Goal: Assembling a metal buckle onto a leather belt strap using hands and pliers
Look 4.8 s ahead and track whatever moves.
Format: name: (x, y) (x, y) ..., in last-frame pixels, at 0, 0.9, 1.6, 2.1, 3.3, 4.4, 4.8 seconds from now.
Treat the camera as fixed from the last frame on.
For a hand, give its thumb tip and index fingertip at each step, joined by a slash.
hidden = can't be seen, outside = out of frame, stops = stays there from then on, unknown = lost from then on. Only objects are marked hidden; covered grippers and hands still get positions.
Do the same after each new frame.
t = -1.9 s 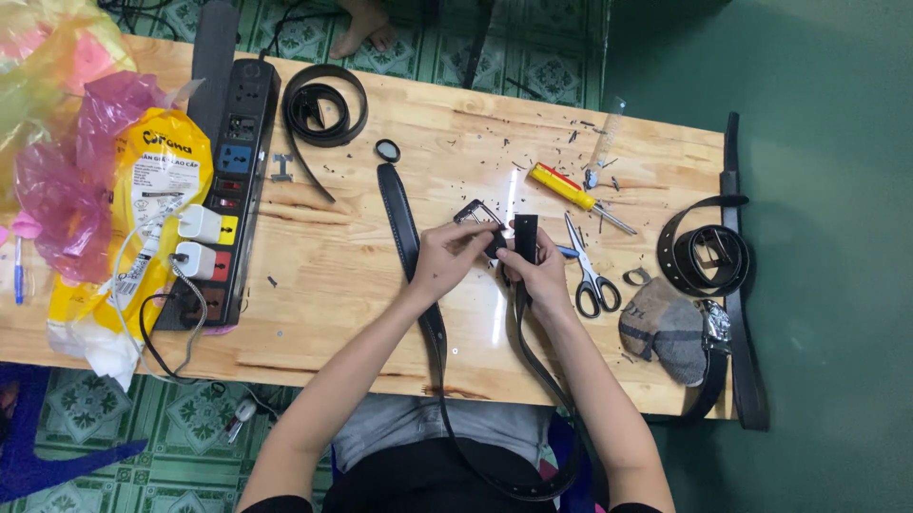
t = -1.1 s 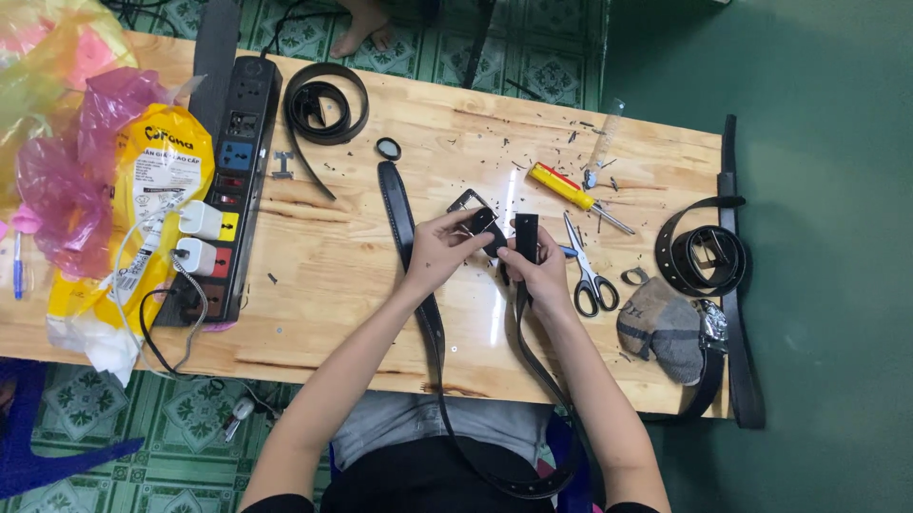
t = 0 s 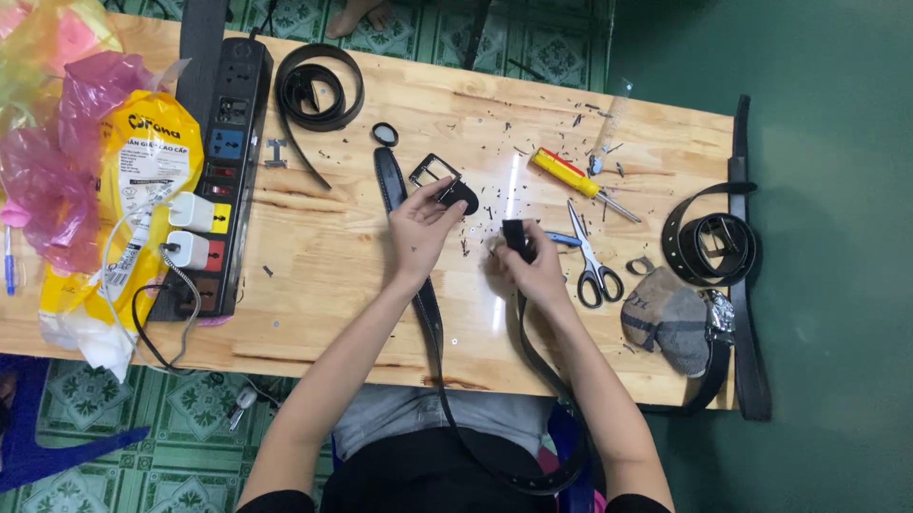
metal belt buckle: (437, 178) (442, 181) (471, 189) (475, 195) (477, 193) (480, 200) (481, 199)
left hand: (468, 207)/(450, 179) (474, 209)/(457, 183) (486, 221)/(479, 194) (491, 227)/(485, 198) (498, 239)/(490, 200) stops
right hand: (498, 247)/(502, 236) (474, 254)/(479, 240) (495, 239)/(516, 225) (498, 240)/(516, 225) (498, 236)/(519, 221) (496, 243)/(521, 225) (496, 244)/(523, 227)

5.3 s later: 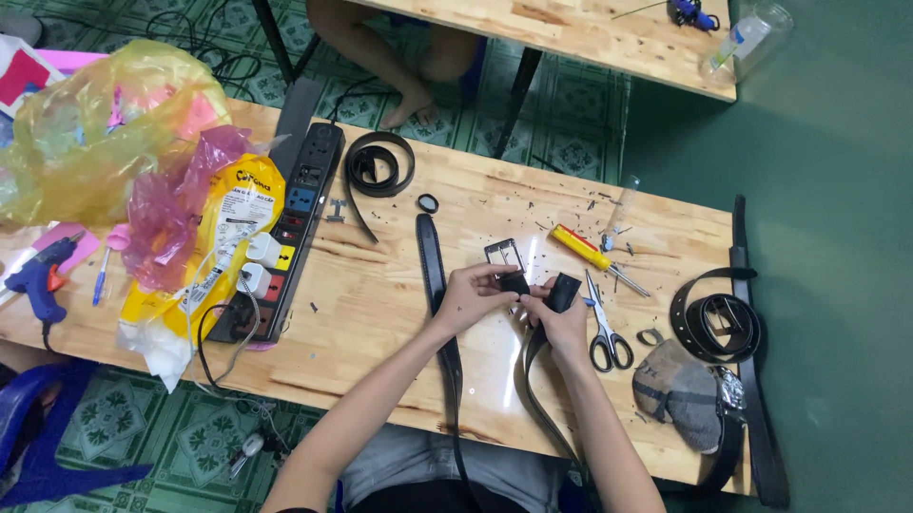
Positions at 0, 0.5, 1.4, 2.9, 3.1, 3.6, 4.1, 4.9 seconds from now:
long black leather belt strap: (544, 420) (545, 421) (551, 418) (561, 410) (563, 411) (564, 412) (561, 414) (554, 414)
metal belt buckle: (504, 258) (494, 251) (490, 244) (496, 247) stops
left hand: (520, 299)/(517, 263) (514, 289)/(506, 255) (510, 283)/(500, 251) (503, 275)/(504, 254) (503, 274)/(505, 254) (514, 288)/(508, 252) stops
right hand: (520, 299)/(545, 286) (527, 292)/(530, 285) (527, 292)/(529, 283) (512, 302)/(520, 285) stops

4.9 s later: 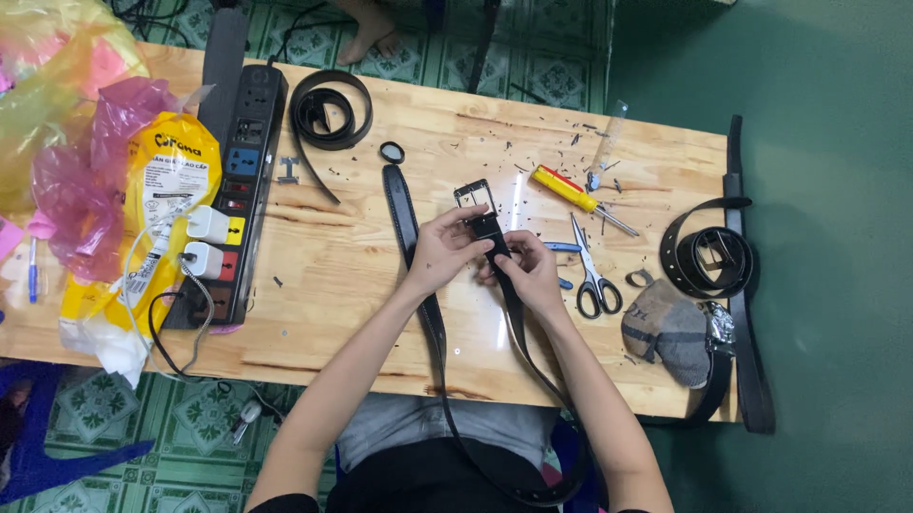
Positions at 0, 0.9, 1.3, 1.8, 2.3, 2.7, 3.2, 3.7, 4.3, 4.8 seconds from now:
metal belt buckle: (475, 200) (479, 203) (476, 202) (485, 204) (497, 212) (498, 222) (482, 208) (480, 206) (473, 208) (471, 210)
left hand: (494, 247)/(486, 206) (494, 240)/(492, 211) (492, 238)/(490, 212) (494, 244)/(483, 198) (482, 223)/(467, 215) (493, 227)/(505, 247) (496, 226)/(512, 221) (488, 220)/(507, 222) (482, 219)/(501, 212) (483, 219)/(498, 215)

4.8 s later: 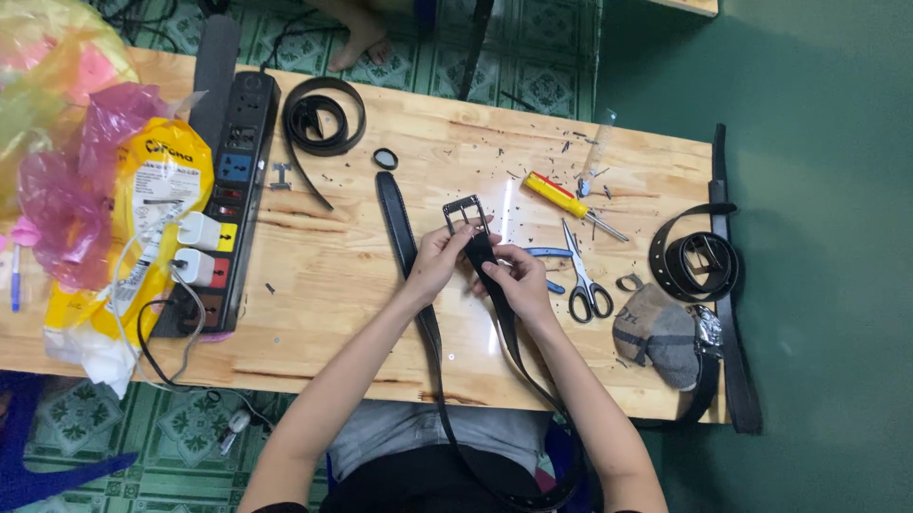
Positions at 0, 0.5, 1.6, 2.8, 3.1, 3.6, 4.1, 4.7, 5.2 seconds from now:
metal belt buckle: (465, 217) (463, 216) (461, 216) (459, 216) (461, 217) (460, 220) (485, 227) (486, 231) (483, 211)
left hand: (477, 226)/(492, 221) (475, 228)/(485, 212) (471, 221)/(480, 216) (462, 222)/(463, 229) (467, 224)/(468, 219) (467, 223)/(473, 218) (493, 252)/(496, 242) (499, 257)/(500, 250) (478, 229)/(484, 220)

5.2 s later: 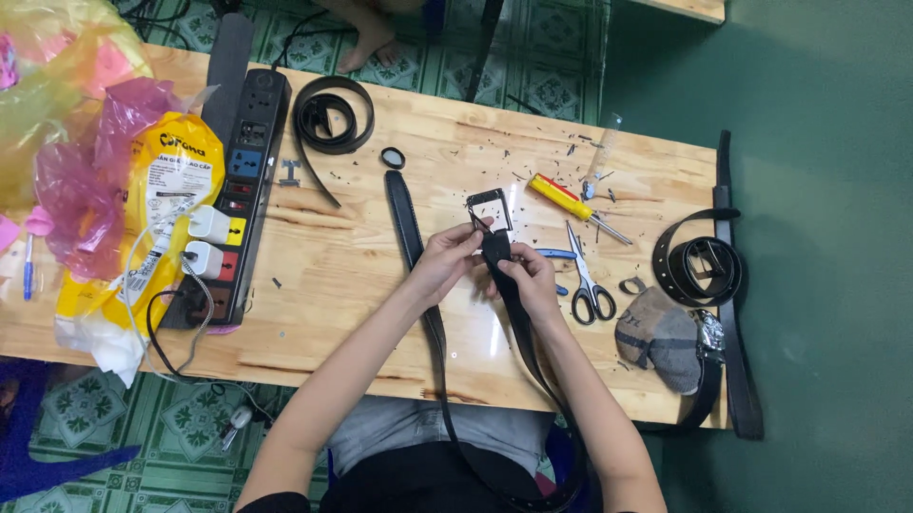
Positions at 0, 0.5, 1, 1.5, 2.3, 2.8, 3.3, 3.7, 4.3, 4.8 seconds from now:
metal belt buckle: (489, 211) (484, 213) (479, 216) (477, 220) (471, 221) (471, 220) (480, 222) (499, 230) stops
left hand: (485, 229)/(491, 220) (481, 228)/(485, 221) (473, 224)/(475, 225) (474, 227)/(474, 222) (478, 226)/(475, 211) (476, 223)/(475, 209) (475, 216)/(478, 206) (498, 254)/(497, 217) (494, 247)/(497, 225) (501, 252)/(501, 223)

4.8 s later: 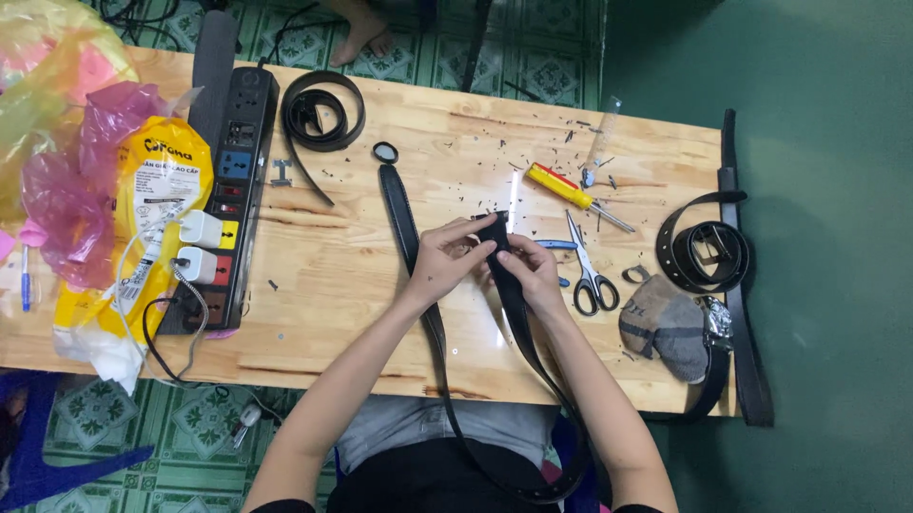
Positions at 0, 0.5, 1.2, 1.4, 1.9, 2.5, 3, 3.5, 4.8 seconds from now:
long black leather belt strap: (541, 370) (548, 364) (550, 357) (552, 358) (550, 358) (551, 356) (552, 357) (557, 358) (550, 365)
metal belt buckle: (489, 218) (472, 208) (426, 179) (426, 180) (426, 181) (427, 179) (429, 180) (437, 183) (482, 214)
left hand: (496, 246)/(495, 216) (478, 231)/(475, 204) (435, 205)/(422, 181) (433, 206)/(422, 180) (433, 208)/(423, 180) (432, 205)/(423, 178) (435, 209)/(426, 181) (443, 214)/(436, 187) (491, 243)/(492, 233)
right hand: (494, 259)/(493, 243) (516, 237)/(510, 235) (539, 249)/(534, 222) (530, 255)/(523, 240) (515, 271)/(505, 264) (507, 265)/(506, 262) (525, 243)/(521, 240) (522, 241)/(516, 233) (494, 252)/(496, 242)

